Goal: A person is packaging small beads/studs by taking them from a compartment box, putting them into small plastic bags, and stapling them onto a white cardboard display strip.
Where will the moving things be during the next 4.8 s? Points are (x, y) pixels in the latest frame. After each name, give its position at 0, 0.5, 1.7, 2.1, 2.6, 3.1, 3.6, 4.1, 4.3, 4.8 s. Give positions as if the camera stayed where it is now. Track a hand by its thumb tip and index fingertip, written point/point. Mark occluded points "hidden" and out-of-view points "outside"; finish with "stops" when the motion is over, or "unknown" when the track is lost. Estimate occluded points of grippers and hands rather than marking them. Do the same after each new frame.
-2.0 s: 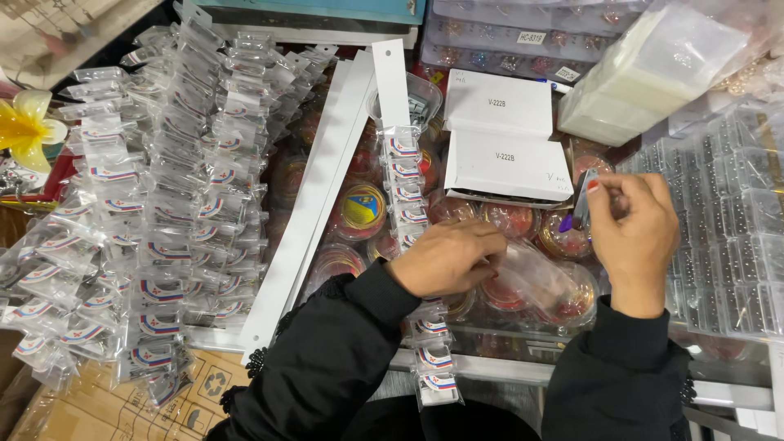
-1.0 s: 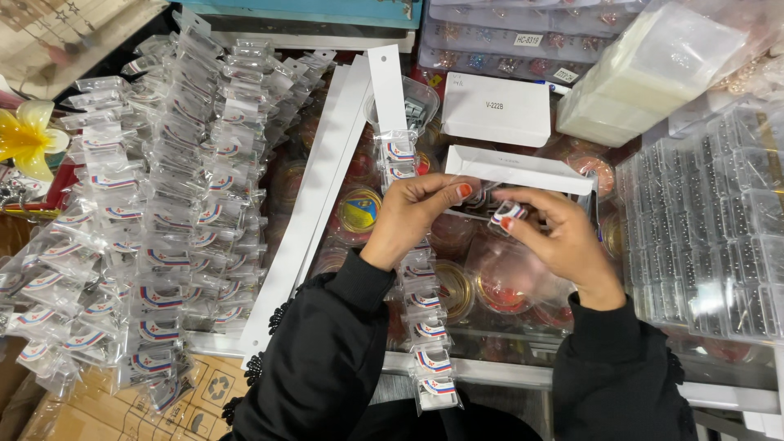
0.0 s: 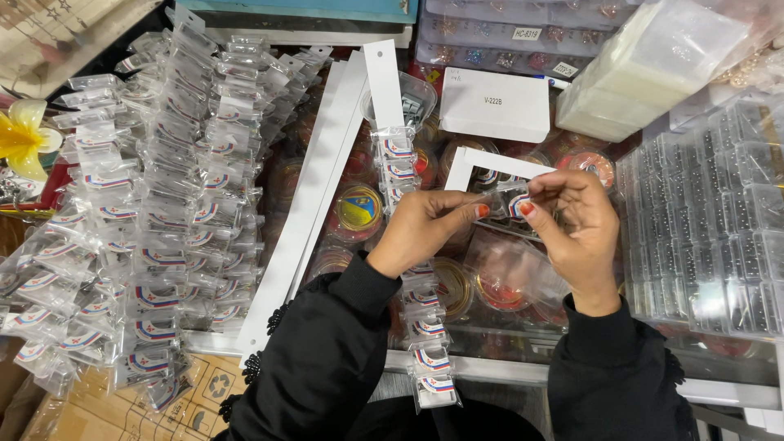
small striped packet: (518, 205) (484, 224) (485, 202) (473, 208) (485, 208) (480, 223) (483, 230) stops
small clear plastic bag: (499, 203) (479, 226) (495, 206) (487, 213) (490, 211) (481, 219) (481, 224) (485, 216) (480, 223) (479, 227)
left hand: (486, 205)/(493, 198) (486, 218)/(492, 209) (474, 202)/(472, 194) (477, 211)/(473, 208) (475, 206)/(468, 182) (474, 200)/(473, 204) (468, 198)/(494, 181) (472, 209)/(482, 178) (472, 205)/(483, 193) (470, 209)/(487, 185)
right hand: (523, 206)/(539, 180) (495, 232)/(493, 212) (499, 226)/(491, 202) (496, 243)/(484, 211) (518, 208)/(517, 180) (498, 210)/(493, 205) (511, 206)/(502, 204) (505, 211)/(508, 186) (505, 208)/(502, 199) (505, 211)/(490, 208)

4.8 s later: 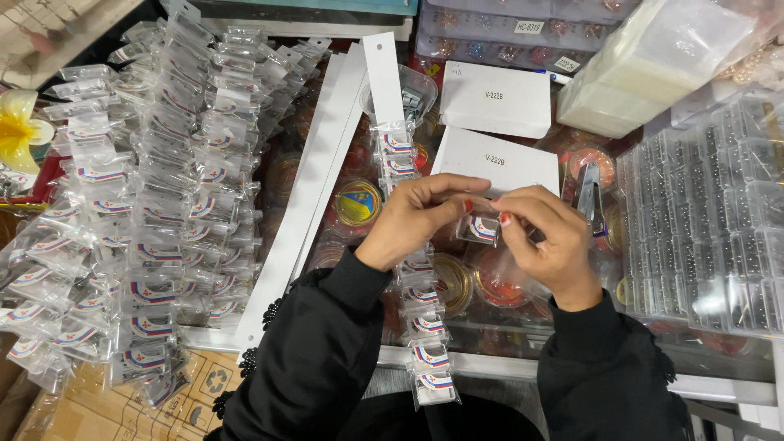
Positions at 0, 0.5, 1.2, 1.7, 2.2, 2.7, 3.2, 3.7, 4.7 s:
metal stapler with purple tip: (588, 194) (588, 194) (588, 194) (588, 194) (588, 194) (588, 192) (623, 167) (559, 197) (661, 174)
white display strip with bagged items: (415, 260) (409, 228) (463, 269) (476, 265) (465, 271) (454, 258) (455, 264) (470, 277) (450, 238)
small striped packet: (481, 228) (497, 219) (512, 200) (500, 206) (479, 220) (467, 203) (470, 207) (491, 228) (455, 163)
small clear plastic bag: (479, 223) (494, 215) (509, 195) (497, 201) (479, 215) (467, 198) (471, 202) (491, 224) (453, 160)
left hand: (471, 205)/(487, 181) (384, 143)/(351, 103) (481, 215)/(494, 181) (473, 201)/(490, 184) (465, 201)/(466, 196) (452, 184)/(436, 193) (458, 186)/(446, 197) (477, 206)/(473, 205) (457, 187)/(443, 130)
right hand: (506, 207)/(491, 204) (519, 204)/(521, 203) (535, 186)/(539, 185) (520, 193)/(521, 194) (497, 207)/(500, 206) (584, 205)/(604, 184) (610, 192)/(642, 151) (538, 217)/(544, 185) (640, 182)/(679, 145)

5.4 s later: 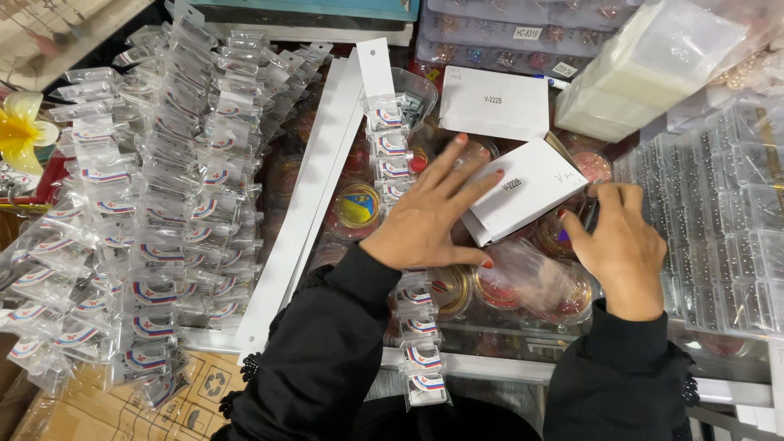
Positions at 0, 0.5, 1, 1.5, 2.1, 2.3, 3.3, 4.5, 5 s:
white V-222B cardboard box: (519, 190) (522, 185) (517, 185) (527, 188) (512, 178) (498, 172) stops
small striped packet: hidden hidden hidden hidden (603, 165) (647, 162) (588, 177) (547, 202) (535, 220)
small clear plastic bag: hidden hidden hidden hidden hidden (525, 272) (505, 210) (508, 229) (504, 232)
left hand: (489, 265)/(501, 172) (462, 183)/(462, 174) (449, 176)/(455, 174) (454, 182)/(464, 179) (453, 175)/(452, 150) (495, 309)/(514, 270) (473, 201)/(476, 199) (486, 224)/(499, 218) (488, 235)/(515, 250)
right hand: (567, 214)/(594, 197) (532, 206)/(533, 193) (520, 190)/(545, 167) (534, 188)/(539, 180) (607, 170)/(634, 168) (637, 175)/(664, 159) (594, 180)/(613, 169) (551, 208)/(556, 177) (540, 228)/(543, 196)

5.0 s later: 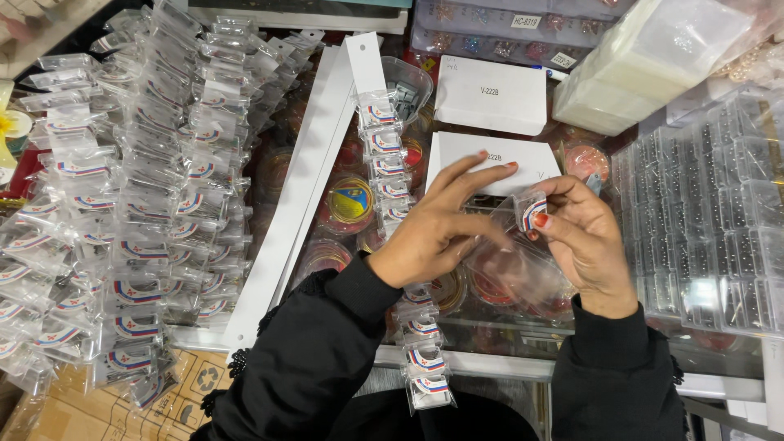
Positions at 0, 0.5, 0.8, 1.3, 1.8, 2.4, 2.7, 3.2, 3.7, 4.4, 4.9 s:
small striped packet: (532, 213) (553, 193) (546, 195) (507, 206) (471, 248) (477, 212) (473, 214) (478, 208) (485, 224) stops
small clear plastic bag: (500, 227) (503, 210) (505, 206) (496, 210) (473, 243) (487, 212) (483, 214) (500, 191) (489, 202) (482, 226) (482, 223)
left hand: (484, 229)/(512, 245) (484, 211)/(486, 214) (487, 206)/(491, 201) (493, 216)/(497, 201) (493, 224)/(493, 223) (483, 213)/(486, 196) (483, 213)/(485, 199) (479, 206)/(475, 182) (477, 202)/(475, 199) (464, 201)/(499, 194) (472, 204)/(487, 193)
right hand: (537, 222)/(540, 190) (556, 201)/(571, 173) (551, 199)/(571, 175) (518, 209)/(526, 197) (487, 242)/(483, 231) (495, 242)/(486, 214) (498, 246)/(488, 220) (545, 219)/(539, 174) (505, 204)/(507, 219) (516, 205)/(507, 204) (504, 213)/(504, 202)

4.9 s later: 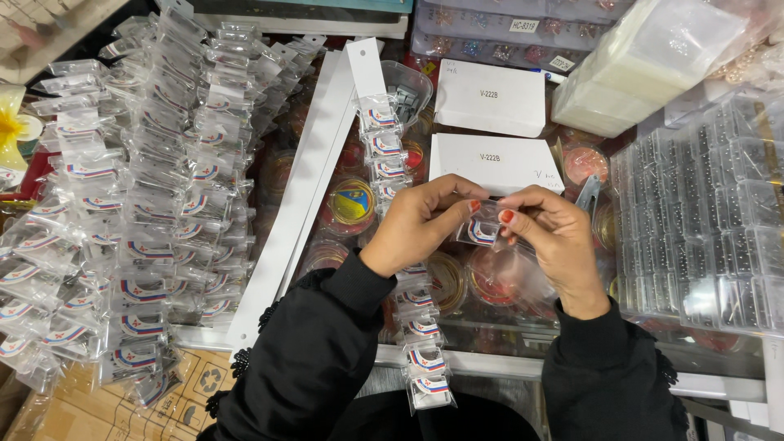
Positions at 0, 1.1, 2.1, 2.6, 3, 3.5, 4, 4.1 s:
metal stapler with purple tip: (588, 196) (588, 196) (588, 196) (588, 196) (583, 202) (611, 169) (546, 198) (551, 198)
white display strip with bagged items: (388, 196) (388, 196) (462, 261) (460, 272) (455, 273) (460, 283) (471, 284) (477, 285)
small striped packet: (483, 232) (484, 230) (491, 187) (475, 202) (472, 195) (484, 214) (496, 235) hidden
small clear plastic bag: (481, 225) (482, 225) (489, 181) (477, 193) (472, 189) (486, 206) (495, 229) (492, 219)
left hand: (472, 206)/(486, 195) (478, 212)/(497, 188) (481, 211)/(484, 166) (463, 180)/(466, 180) (457, 175)/(459, 184) (474, 193)/(463, 201) (486, 211)/(487, 209) (498, 223)/(491, 206)
right hand: (504, 216)/(504, 205) (504, 217)/(509, 213) (510, 168)/(518, 167) (496, 180)/(503, 176) (554, 214)/(591, 182) (585, 190)/(595, 155) (519, 221)/(525, 195) (519, 220)/(528, 197)

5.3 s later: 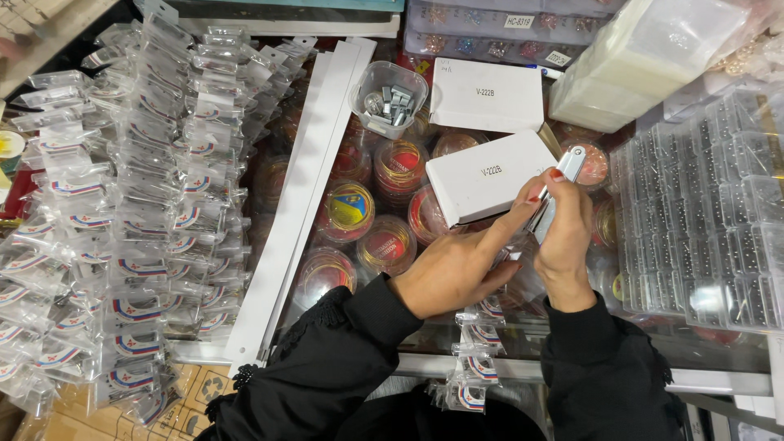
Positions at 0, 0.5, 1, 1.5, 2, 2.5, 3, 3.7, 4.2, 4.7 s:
metal stapler with purple tip: (554, 194) (553, 188) (563, 184) (539, 221) (575, 213) (587, 207) (580, 190) (567, 189) (585, 189) (636, 182)
white display strip with bagged items: (480, 318) (481, 321) (483, 323) (462, 279) (475, 276) (416, 299) outside (191, 176) (157, 267) (157, 267)
small striped packet: hidden hidden hidden (457, 190) (572, 172) hidden hidden hidden hidden hidden
small clear plastic bag: hidden hidden hidden (454, 183) (577, 167) hidden hidden hidden hidden hidden
left hand: (512, 268)/(533, 202) (515, 268)/(538, 206) (516, 273)/(538, 209) (466, 192)/(446, 152) (501, 238)/(500, 178) (397, 269)/(363, 202) unknown
right hand: (551, 174)/(529, 203) (545, 175)/(530, 212) (552, 177)/(535, 210) (507, 240)/(498, 200) (517, 208)/(529, 201) (564, 192)/(599, 148) (552, 177)/(587, 144) (539, 182)/(565, 149) (558, 175)/(575, 147) (607, 164)/(618, 146)

